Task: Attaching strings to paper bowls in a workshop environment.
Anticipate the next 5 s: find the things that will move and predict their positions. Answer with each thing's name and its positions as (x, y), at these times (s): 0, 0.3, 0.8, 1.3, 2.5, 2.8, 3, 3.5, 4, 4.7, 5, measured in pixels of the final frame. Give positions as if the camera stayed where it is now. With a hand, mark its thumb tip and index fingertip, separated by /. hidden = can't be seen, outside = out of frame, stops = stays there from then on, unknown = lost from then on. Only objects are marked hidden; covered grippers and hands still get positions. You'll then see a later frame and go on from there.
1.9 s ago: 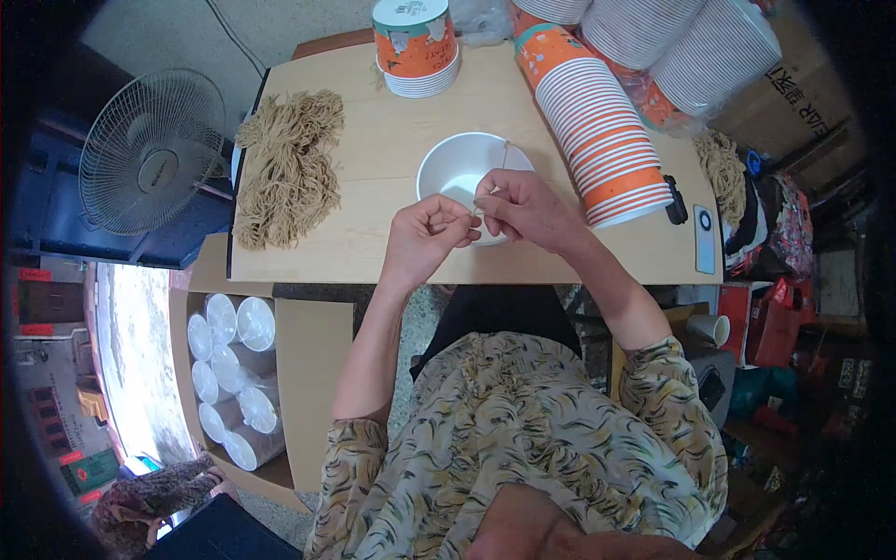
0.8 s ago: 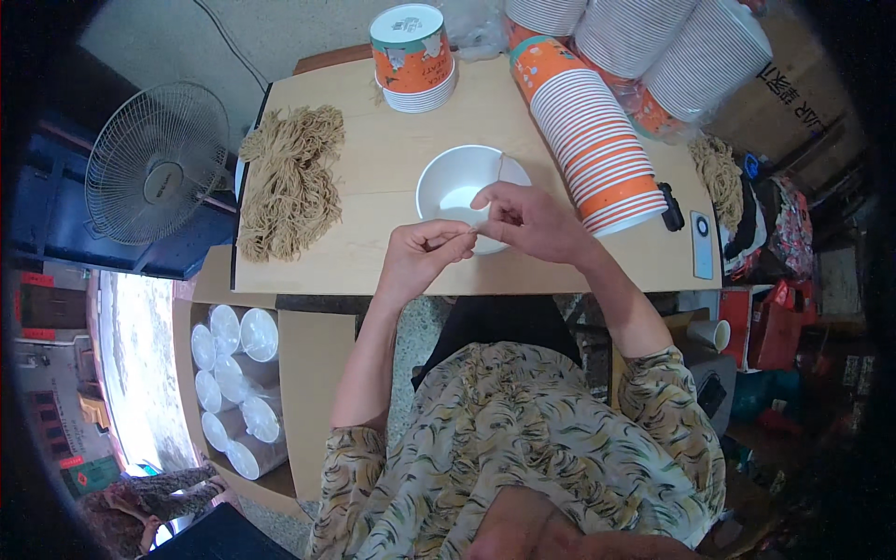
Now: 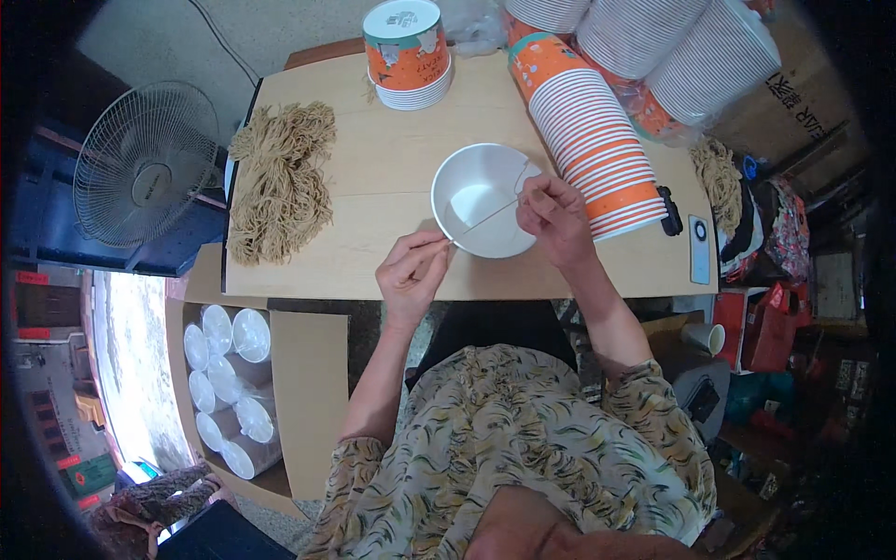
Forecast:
orange paper bowl with white inside: (487, 200) (489, 198) (455, 150) (458, 91) (403, 48) (409, 37) stops
orange paper bowl with white inside: (629, 227) (629, 227) (629, 227) (629, 227) (629, 227) (629, 227) (629, 227) (628, 222) (622, 214) (630, 230) (639, 307)
left hand: (444, 254)/(447, 243) (450, 259)/(432, 219) (428, 200)/(432, 189) (410, 139)/(418, 117) (362, 101)/(365, 105) (469, 182)/(474, 183) (532, 237)/(531, 227) (594, 243)/(592, 234) (591, 226)/(590, 217) (600, 252)/(599, 238) (621, 271)/(617, 258)
right hand: (535, 194)/(523, 201) (507, 213)/(507, 214) (481, 171)/(473, 67) (513, 151)/(518, 20) (385, 60)/(399, 7) (390, 57)/(411, 10) (503, 128)/(516, 91) (657, 216)/(667, 210) (648, 208)/(657, 200) (649, 227)/(667, 238) (679, 270)/(686, 268)

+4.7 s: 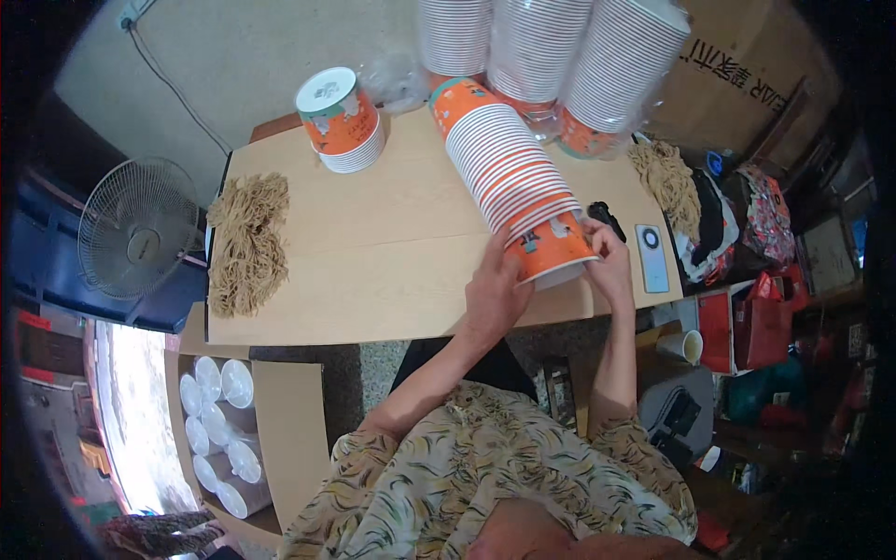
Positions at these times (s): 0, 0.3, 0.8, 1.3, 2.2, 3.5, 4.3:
orange paper bowl with white inside: (553, 252) (560, 327) (392, 265) (386, 281) (366, 273) (362, 268) (366, 296)
left hand: (521, 279)/(515, 266) (534, 294)/(527, 282) (344, 267)/(335, 287) (343, 265)/(334, 280) (318, 259)/(338, 257) (379, 319)/(374, 311) (356, 268)/(365, 251)
right hand: (579, 246)/(599, 252) (601, 282)/(609, 278) (417, 420)/(388, 410) (378, 518)/(353, 549) (387, 318)/(390, 233) (398, 317)/(391, 255) (375, 325)/(368, 282)

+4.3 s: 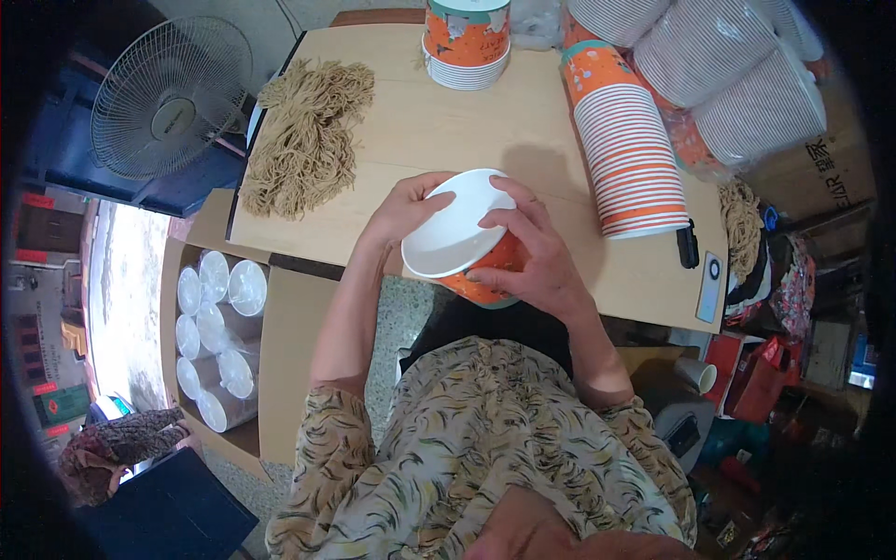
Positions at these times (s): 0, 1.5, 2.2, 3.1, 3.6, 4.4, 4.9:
orange paper bowl with white inside: (465, 235) (466, 244) (457, 181) stops
piece of tan twine: hidden hidden hidden (419, 261) (486, 298) (482, 291) (492, 302)
left hand: (452, 197)/(463, 181) (461, 202)/(467, 195) (323, 182)/(321, 173) (462, 339)/(460, 332) (468, 299)/(465, 300) (465, 282)/(463, 276) (433, 245)/(431, 223)
right hand: (478, 276)/(491, 226) (488, 289)/(515, 260) (481, 253)/(504, 215) (453, 308)/(442, 293) (496, 299)/(498, 301) (486, 277)/(485, 277) (509, 250)/(509, 252)

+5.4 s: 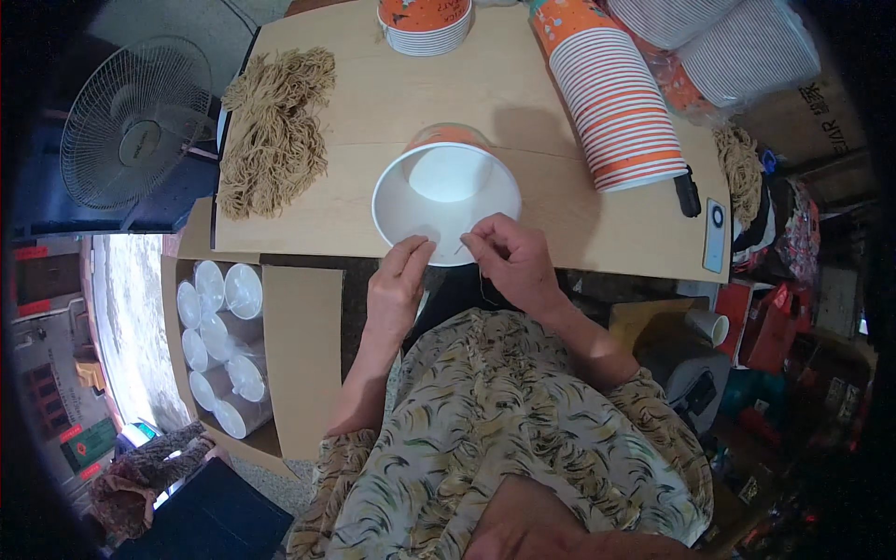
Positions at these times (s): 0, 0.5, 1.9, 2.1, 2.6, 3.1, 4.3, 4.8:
orange paper bowl with white inside: (447, 196) (454, 201) (444, 155) (445, 153) (432, 148) (418, 139) (408, 133) (410, 131)
piece of tan twine: (480, 280) (481, 285) (487, 270) (477, 217) (486, 237) (488, 214) (471, 202) (498, 199)
left hand: (416, 268)/(429, 245) (424, 273)/(438, 250) (457, 220)/(469, 204) (462, 221)/(474, 205) (453, 210)/(456, 191) (427, 200)/(438, 184) (439, 198)/(444, 163) (484, 194)/(476, 218)
right hand: (468, 237)/(475, 240) (461, 244)/(470, 247) (488, 222)/(489, 214) (474, 221)/(473, 216) (487, 245)/(493, 250) (492, 230)/(497, 231) (492, 243)/(495, 241) (523, 180)/(514, 192)

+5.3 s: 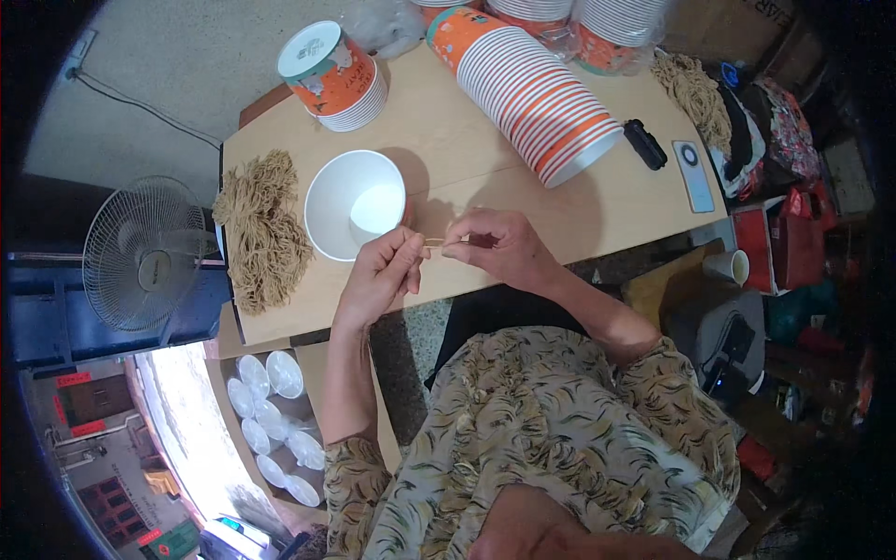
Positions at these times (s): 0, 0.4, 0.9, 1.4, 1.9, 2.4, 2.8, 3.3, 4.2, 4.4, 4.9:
piece of tan twine: (435, 242) (431, 243) (431, 242) (423, 243) (420, 244) (407, 235) (414, 231) (415, 237) (418, 236) stops
left hand: (418, 235)/(425, 257) (410, 238)/(422, 258) (422, 255)/(427, 252) (417, 252)/(417, 246) (413, 253)/(410, 246) (398, 252)/(397, 245) (409, 250)/(408, 237) (407, 250)/(408, 240) (412, 246)/(413, 240) (415, 247)/(415, 239) (423, 252)/(422, 242)
right hand: (452, 253)/(455, 243) (452, 238)/(453, 234) (434, 231)/(434, 228) (422, 235)/(424, 240) (425, 239)/(427, 242) (422, 239)/(420, 232) (424, 246)/(427, 237) (426, 247)/(430, 241) (431, 252)/(432, 243) (429, 248)/(433, 242) (433, 244)/(432, 241)

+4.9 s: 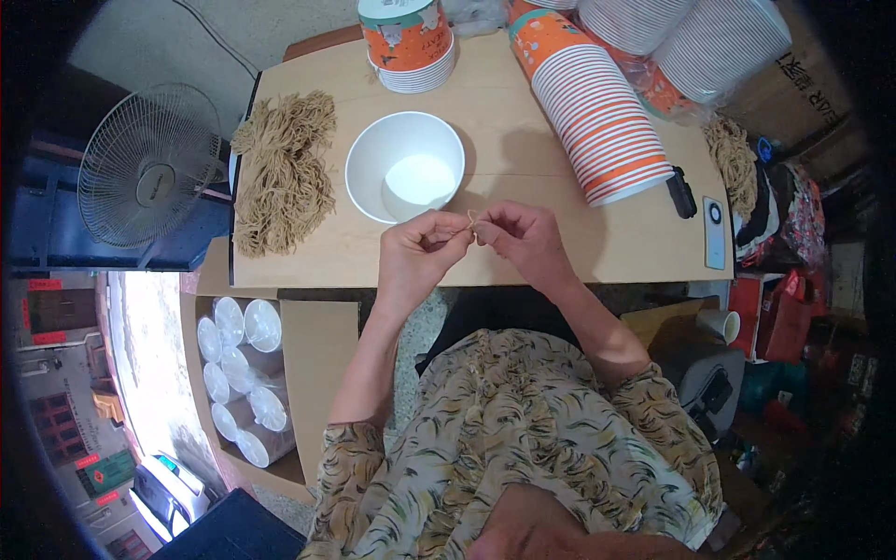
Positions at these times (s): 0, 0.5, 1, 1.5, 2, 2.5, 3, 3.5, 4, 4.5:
piece of tan twine: (472, 220) (475, 221) (475, 231) (474, 238) (475, 243) (474, 241) (477, 243) (475, 240) stops
left hand: (467, 235)/(468, 224) (469, 234)/(471, 230) (468, 239)/(468, 231) (467, 242)/(467, 234) (468, 248)/(468, 240) (464, 247)/(463, 241) (470, 250)/(470, 243) (467, 246)/(465, 241) (463, 244)/(461, 236) (464, 241)/(465, 232)
right hand: (479, 229)/(477, 226) (501, 202)/(493, 215) (483, 216)/(478, 225) (482, 236)/(481, 237) (479, 244)/(478, 241) (480, 247)/(482, 244) (481, 244)/(478, 240) (483, 239)/(483, 242) (492, 230)/(484, 233) (488, 238)/(483, 234)

